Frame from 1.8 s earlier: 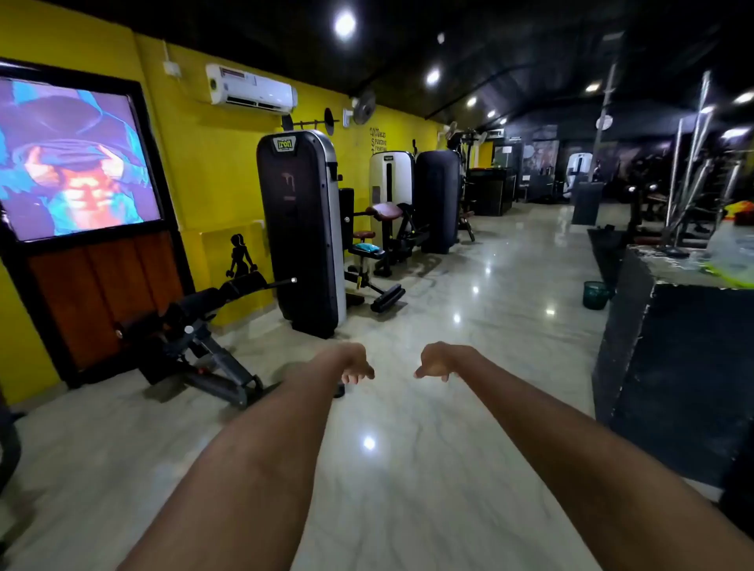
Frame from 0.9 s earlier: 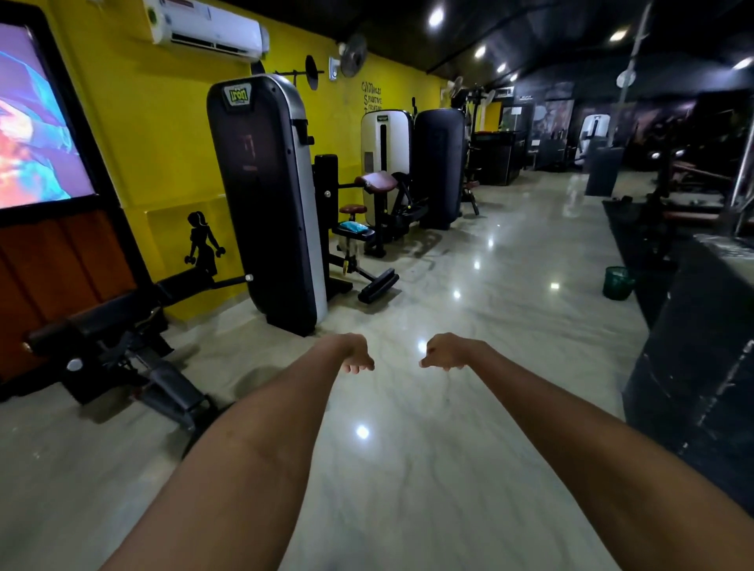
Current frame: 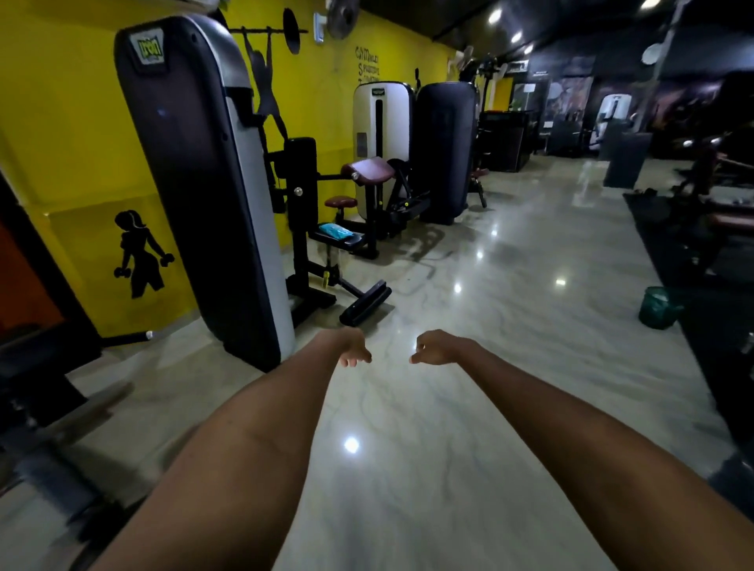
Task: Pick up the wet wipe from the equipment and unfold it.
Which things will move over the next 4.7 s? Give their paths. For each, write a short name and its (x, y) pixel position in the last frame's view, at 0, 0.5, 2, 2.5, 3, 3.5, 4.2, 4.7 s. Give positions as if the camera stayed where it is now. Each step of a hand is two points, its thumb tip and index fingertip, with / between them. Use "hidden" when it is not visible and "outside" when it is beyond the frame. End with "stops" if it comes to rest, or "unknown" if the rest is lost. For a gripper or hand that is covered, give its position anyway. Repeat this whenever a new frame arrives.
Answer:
white wet wipe: hidden hidden hidden hidden hidden (337, 223) (336, 218) (338, 206)
left hand: (369, 359)/(358, 360) (378, 285)/(372, 288) (353, 210)/(351, 211) (340, 213)/(340, 211) (337, 219)/(336, 221) (335, 226)/(332, 230) (334, 220)/(331, 224) (333, 210)/(329, 214)
right hand: (409, 357)/(421, 351) (405, 280)/(410, 281) (367, 205)/(369, 208) (354, 210)/(356, 212) (345, 214)/(344, 216) (340, 221)/(336, 223) (336, 215)/(336, 218) (337, 202)/(337, 201)

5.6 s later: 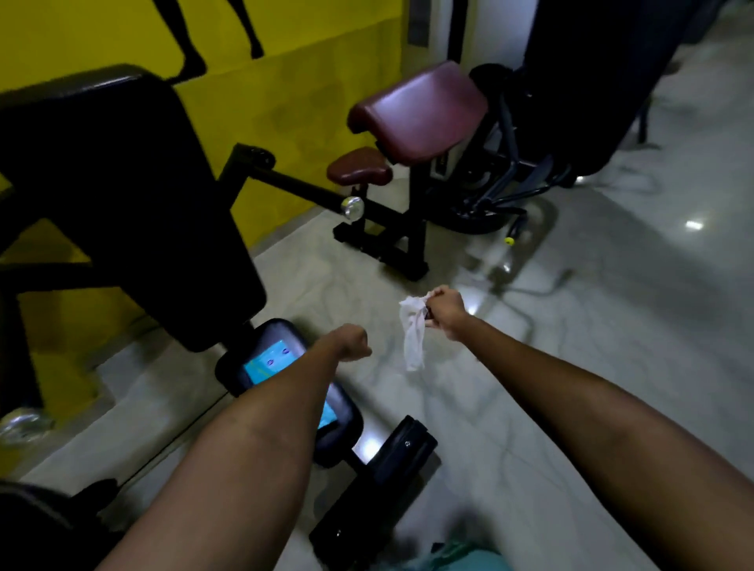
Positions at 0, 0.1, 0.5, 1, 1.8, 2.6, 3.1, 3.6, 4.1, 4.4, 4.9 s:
white wet wipe: (413, 330) (444, 326) (589, 317) (745, 304) outside outside outside outside outside outside outside
left hand: (366, 350)/(355, 352) (396, 341)/(387, 343) (529, 322)/(515, 325) (675, 296)/(658, 298) outside outside outside outside outside outside outside
right hand: (430, 304)/(429, 298) (469, 302)/(462, 295) (609, 301)/(606, 294) outside outside outside outside outside outside outside outside

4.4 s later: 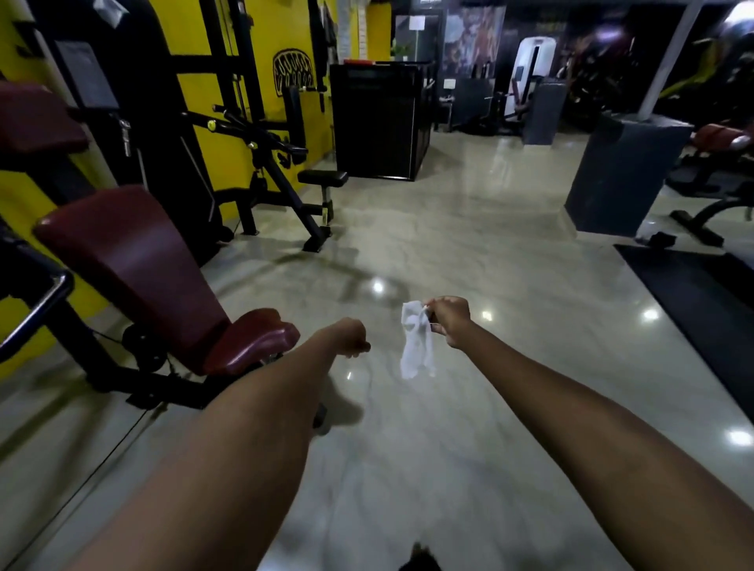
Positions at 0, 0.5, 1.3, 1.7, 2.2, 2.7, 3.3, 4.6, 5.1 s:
white wet wipe: (416, 338) (385, 238) (302, 183) (278, 172) (269, 168) (262, 166) (273, 167) (266, 175) (264, 171)
left hand: (362, 346)/(352, 357) (349, 262)/(348, 265) (275, 204)/(271, 212) (253, 196)/(256, 202) (252, 171)/(250, 179) (255, 151)/(239, 153) (258, 164)/(258, 158) (248, 175)/(233, 169) (246, 170)/(235, 171)
right hand: (426, 311)/(425, 307) (387, 219)/(387, 215) (300, 166)/(299, 162) (272, 155)/(269, 150) (260, 152)/(258, 146) (258, 156)/(248, 147) (266, 157)/(258, 142) (270, 161)/(265, 155) (272, 156)/(267, 150)

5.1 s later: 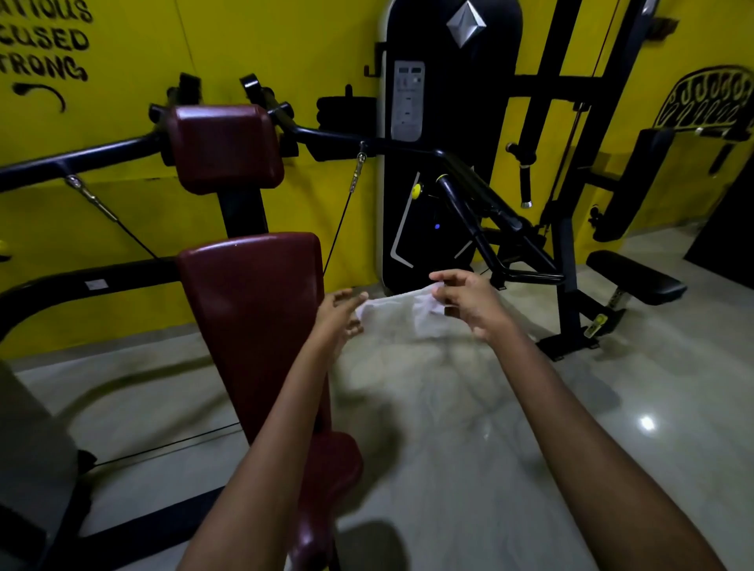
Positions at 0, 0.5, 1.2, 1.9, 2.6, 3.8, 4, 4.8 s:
white wet wipe: (402, 314) (413, 321) (410, 332) (405, 310) (418, 318) (389, 321) (393, 323) (400, 331)
left hand: (368, 301)/(356, 291) (377, 311)/(369, 296) (376, 320)/(370, 309) (365, 282)/(372, 287) (397, 323)/(397, 300) (381, 303)/(389, 304) (380, 306)/(387, 305) (400, 301)/(401, 306)
right hand: (434, 294)/(429, 280) (446, 313)/(442, 294) (438, 312)/(438, 307) (434, 283)/(427, 288) (431, 307)/(435, 305) (403, 331)/(406, 316) (416, 307)/(414, 312) (406, 331)/(410, 320)

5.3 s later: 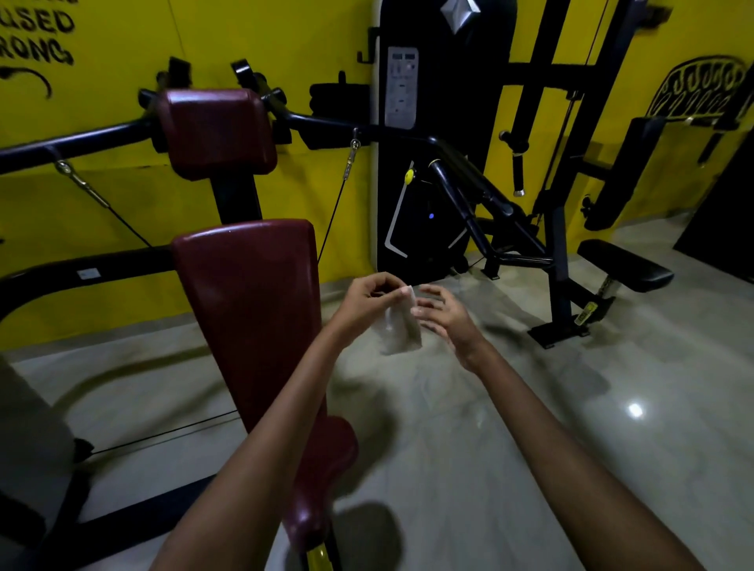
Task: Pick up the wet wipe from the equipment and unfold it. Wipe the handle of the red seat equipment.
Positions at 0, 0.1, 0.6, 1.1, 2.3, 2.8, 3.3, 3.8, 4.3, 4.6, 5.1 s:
white wet wipe: (398, 320) (401, 324) (408, 314) (401, 318) (472, 298) (535, 250) (537, 223) (534, 191) (489, 175) (486, 156) (453, 176)
left hand: (405, 291)/(407, 292) (410, 294)/(410, 293) (403, 313)/(404, 311) (384, 319)/(395, 313) (440, 299)/(439, 287) (493, 253)/(474, 239) (504, 231)/(463, 202) (491, 231)/(463, 199) (500, 231)/(468, 216) stops
right hand: (411, 313)/(413, 294) (404, 319)/(399, 309) (415, 310)/(409, 302) (423, 313)/(413, 313) (475, 295)/(479, 292) (531, 253)/(537, 245) (538, 226)/(538, 216) (538, 188)/(534, 183) (488, 172)/(489, 167) (483, 154)/(491, 146) (460, 184)/(452, 176)

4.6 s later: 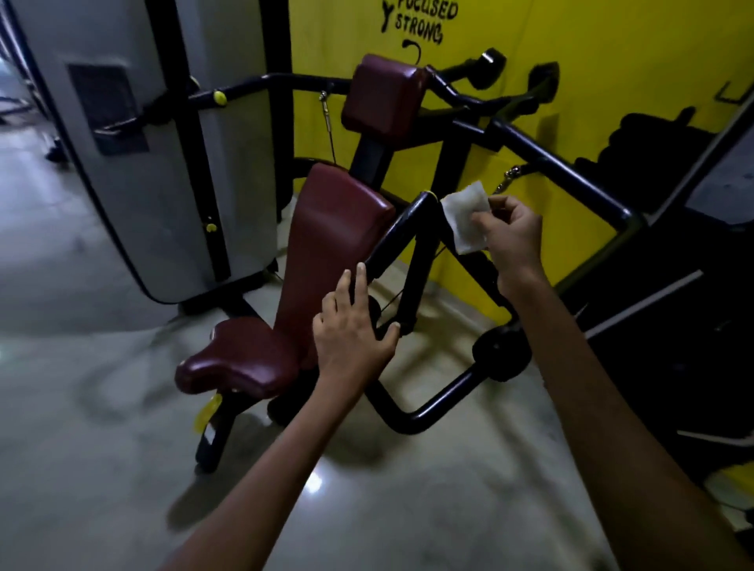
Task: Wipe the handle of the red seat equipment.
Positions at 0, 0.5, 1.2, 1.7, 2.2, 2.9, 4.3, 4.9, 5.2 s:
white wet wipe: (467, 218) (410, 215) (419, 194) (417, 186) (426, 194) (428, 189) (413, 204) (405, 207) (419, 205)
right hand: (475, 216)/(478, 207) (412, 231)/(410, 215) (423, 202)/(420, 195) (425, 179)/(422, 172) (436, 202)/(435, 183) (439, 200)/(435, 176) (425, 234)/(412, 189) (393, 256)/(388, 204) (392, 246)/(399, 195)

